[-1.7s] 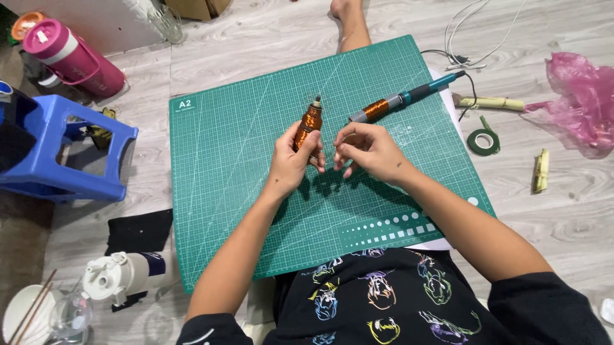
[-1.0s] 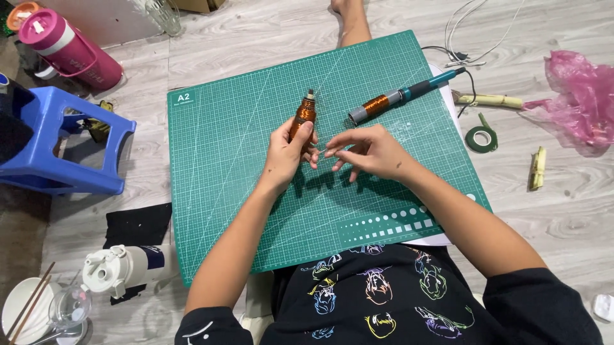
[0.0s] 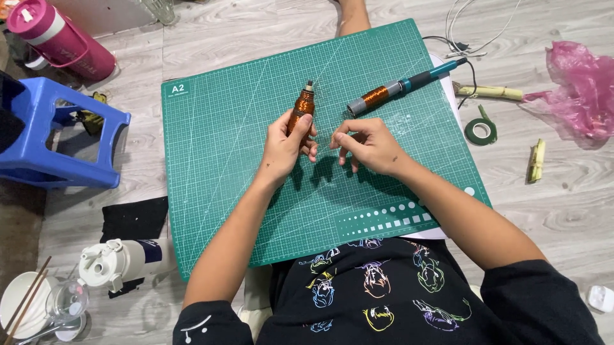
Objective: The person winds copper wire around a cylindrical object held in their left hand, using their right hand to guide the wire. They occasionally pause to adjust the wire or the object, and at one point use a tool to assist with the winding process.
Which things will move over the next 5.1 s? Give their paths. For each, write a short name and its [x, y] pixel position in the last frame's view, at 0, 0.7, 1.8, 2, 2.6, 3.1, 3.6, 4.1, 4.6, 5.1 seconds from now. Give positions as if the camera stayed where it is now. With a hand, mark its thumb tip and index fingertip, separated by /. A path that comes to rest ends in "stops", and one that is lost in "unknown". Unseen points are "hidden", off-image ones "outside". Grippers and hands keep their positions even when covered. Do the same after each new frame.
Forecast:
copper-wound tapered spool: [302, 111] [300, 113] [304, 113] [301, 113] [265, 95] [249, 91] [261, 97] [325, 137] [320, 143] [327, 171]
loose tangle of thin copper wire: [323, 132] [321, 129] [321, 134] [322, 129] [316, 118] [319, 112] [322, 109] [318, 106] stops
left hand: [307, 114]/[313, 122] [305, 114]/[312, 123] [309, 115]/[315, 125] [305, 114]/[310, 123] [267, 95]/[277, 97] [250, 87]/[260, 89] [267, 99]/[273, 100] [338, 148]/[336, 135] [328, 155]/[333, 132] [318, 175]/[323, 149]
right hand: [340, 135]/[337, 147] [340, 148]/[337, 148] [337, 152]/[345, 165] [339, 156]/[354, 172] [339, 150]/[357, 167] [342, 167]/[357, 171] [347, 174]/[360, 175] [334, 156]/[318, 139] [330, 144]/[337, 145] [336, 151]/[333, 150]

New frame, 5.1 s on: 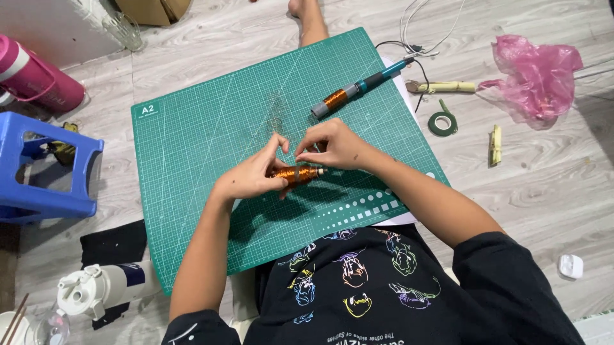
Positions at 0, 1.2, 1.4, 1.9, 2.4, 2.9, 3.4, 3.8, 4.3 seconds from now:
copper-wound tapered spool: [294, 174] [288, 147] [290, 169] [303, 181] [289, 155] [275, 137] [290, 180] [297, 184] [285, 147]
left hand: [285, 179]/[288, 154] [283, 158]/[274, 132] [286, 178]/[280, 151] [292, 190]/[290, 171] [292, 167]/[290, 149] [272, 146]/[269, 131] [283, 184]/[281, 154] [289, 190]/[287, 161] [283, 156]/[273, 137]
right hand: [300, 155]/[296, 154] [299, 152]/[302, 157] [305, 162]/[300, 157] [300, 164]/[305, 161] [298, 160]/[302, 158] [297, 154]/[297, 156] [295, 169]/[294, 168] [296, 165]/[298, 164] [294, 159]/[294, 159]

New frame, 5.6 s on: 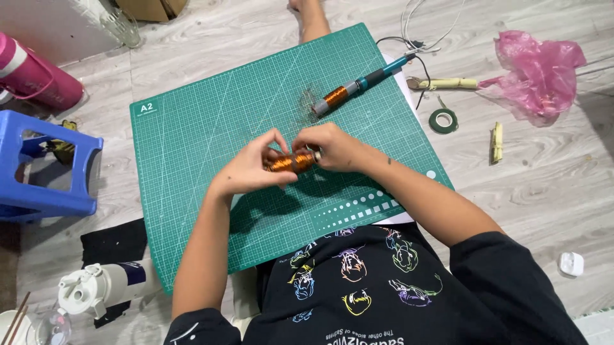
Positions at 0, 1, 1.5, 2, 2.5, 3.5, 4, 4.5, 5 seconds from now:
copper-wound tapered spool: [291, 163] [294, 174] [291, 146] [290, 144] [288, 137] [272, 128] [276, 144] [300, 191] [272, 151]
loose tangle of thin copper wire: [306, 105] [292, 114] [295, 111] [299, 109] [306, 101] [305, 96] [322, 91] [328, 90] [315, 101]
left hand: [291, 178]/[285, 152] [300, 189]/[297, 175] [297, 166]/[295, 155] [288, 146]/[296, 154] [287, 140]/[296, 143] [270, 128]/[279, 125] [271, 145]/[270, 131] [294, 196]/[287, 168] [279, 161]/[282, 150]
right hand: [297, 153]/[297, 149] [290, 162]/[295, 159] [292, 153]/[290, 151] [296, 149]/[288, 145] [297, 149]/[293, 147] [289, 143]/[285, 139] [289, 150]/[296, 154] [297, 161]/[296, 160] [278, 153]/[285, 151]

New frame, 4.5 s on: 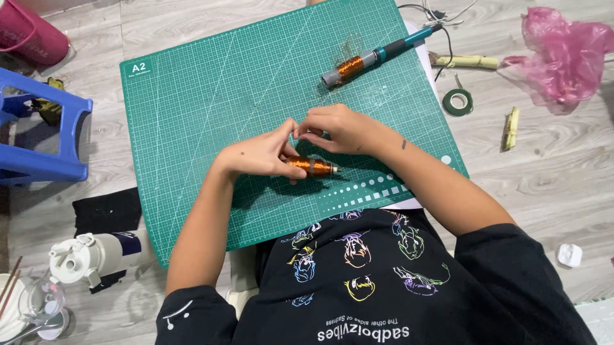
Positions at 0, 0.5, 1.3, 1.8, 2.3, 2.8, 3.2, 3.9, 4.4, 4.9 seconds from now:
copper-wound tapered spool: [307, 168] [279, 122] [230, 83] [269, 137] [240, 92] [251, 100] [269, 133] [253, 88] [252, 92] [265, 118]
loose tangle of thin copper wire: [347, 56] [333, 67] [257, 94] [259, 102] [257, 108] [271, 112] [267, 103] [266, 100] hidden hidden
left hand: [301, 173]/[295, 142] [287, 133]/[290, 122] [233, 84]/[234, 76] [269, 145]/[257, 115] [250, 108]/[242, 92] [256, 116]/[243, 89] [269, 143]/[258, 114] [254, 94]/[256, 81] [254, 102]/[246, 87] [268, 127]/[264, 108]
right hand: [307, 134]/[305, 134] [288, 125]/[294, 123] [259, 94]/[254, 92] [262, 94]/[262, 93] [262, 104]/[263, 107] [270, 102]/[263, 105] [274, 95]/[272, 97] [270, 97]/[269, 96] [271, 95]/[270, 96] [277, 96]/[272, 95]

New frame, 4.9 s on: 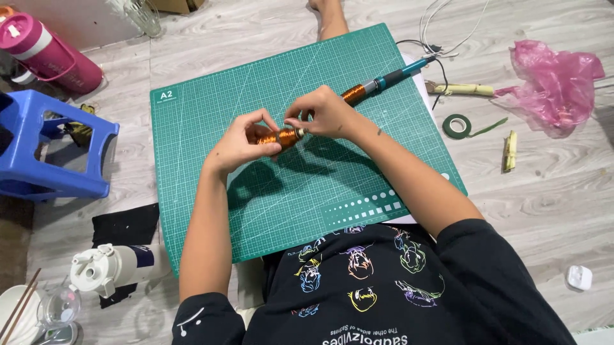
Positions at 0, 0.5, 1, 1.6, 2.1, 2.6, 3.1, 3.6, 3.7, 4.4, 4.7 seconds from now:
copper-wound tapered spool: [278, 139] [280, 137] [270, 109] [251, 100] [237, 97] [224, 95] [210, 94] [207, 94] [210, 94] [215, 95] [225, 95]
loose tangle of thin copper wire: hidden hidden hidden [277, 128] [277, 124] [274, 123] [272, 128] [264, 145] [265, 144] [278, 144] [287, 137]
left hand: [281, 147]/[278, 131] [292, 145]/[290, 142] [276, 115]/[275, 113] [255, 98]/[262, 105] [237, 89]/[248, 90] [216, 88]/[231, 86] [205, 87]/[218, 84] [206, 86]/[215, 86] [209, 86]/[219, 86] [214, 89]/[223, 92] [222, 88]/[234, 92]
right hand: [290, 120]/[285, 119] [283, 123]/[290, 123] [289, 117]/[291, 121] [286, 114]/[275, 97] [285, 120]/[275, 80] [290, 108]/[281, 75] [294, 95]/[288, 86] [301, 83]/[297, 74] [300, 85]/[295, 73] [337, 121]/[332, 122] [324, 128]/[324, 126]

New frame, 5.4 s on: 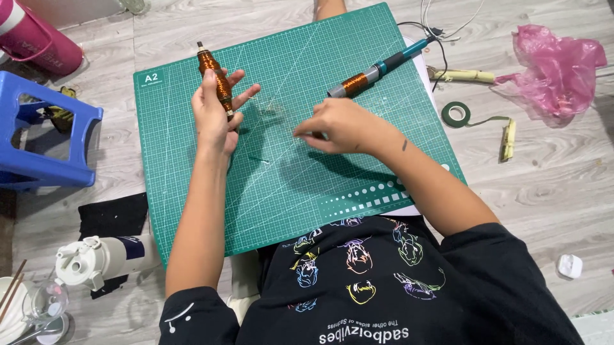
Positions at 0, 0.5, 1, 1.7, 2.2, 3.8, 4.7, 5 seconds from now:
copper-wound tapered spool: [216, 81] [215, 83] [201, 82] [203, 80] [208, 81] [176, 87] [205, 81] [221, 83]
loose tangle of thin copper wire: [278, 120] [273, 127] [269, 121] [268, 117] [307, 84] hidden hidden [297, 147]
left hand: [205, 70]/[224, 75] [200, 72]/[221, 73] [187, 76]/[202, 67] [190, 73]/[208, 66] [199, 72]/[216, 71] [169, 77]/[181, 85] [208, 74]/[215, 82] [227, 79]/[232, 83]
right hand: [306, 135]/[302, 136] [293, 144]/[296, 150] [287, 147]/[291, 159] [298, 132]/[302, 133] [357, 27]/[359, 24] unknown

